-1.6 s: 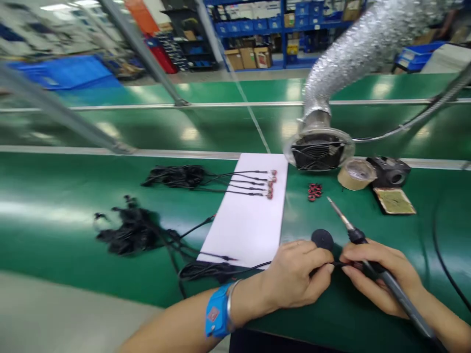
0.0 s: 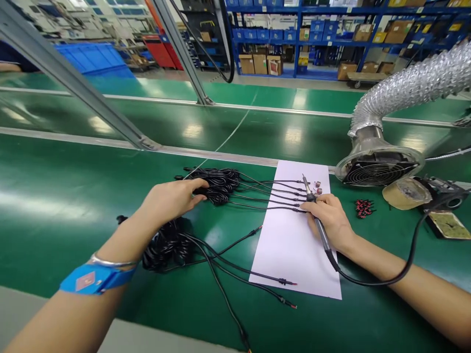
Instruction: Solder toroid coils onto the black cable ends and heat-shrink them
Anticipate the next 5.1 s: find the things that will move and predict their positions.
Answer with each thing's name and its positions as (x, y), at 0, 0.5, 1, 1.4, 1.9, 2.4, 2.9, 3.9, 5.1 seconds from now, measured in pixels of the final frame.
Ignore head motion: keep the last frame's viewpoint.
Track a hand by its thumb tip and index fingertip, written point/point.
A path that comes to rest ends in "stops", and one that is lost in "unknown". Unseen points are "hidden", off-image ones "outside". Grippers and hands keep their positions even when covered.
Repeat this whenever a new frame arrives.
soldering iron: (317, 220) (362, 244) (438, 261) (436, 268) (408, 274) (408, 275) (418, 269) (421, 272) (420, 281)
red toroid coil: hidden hidden hidden (353, 226) (373, 266) (375, 265) (381, 260) (385, 265) (386, 273)
thin silver solder wire: (235, 129) (256, 136) (327, 135) (324, 136) (320, 121) (311, 124) (316, 128) (323, 135) (326, 141)
left hand: (203, 193)/(207, 186) (232, 204)/(230, 204) (355, 224)/(345, 213) (364, 235)/(351, 231) (374, 275)/(359, 262) (370, 271)/(366, 268) (381, 263)/(368, 269) (379, 258)/(368, 263) (383, 275)/(373, 276)
right hand: (312, 213)/(302, 210) (344, 232)/(337, 230) (411, 251)/(412, 250) (413, 259)/(415, 257) (397, 271)/(394, 266) (392, 269)/(392, 266) (391, 263)/(396, 259) (397, 265)/(400, 257) (398, 271)/(398, 270)

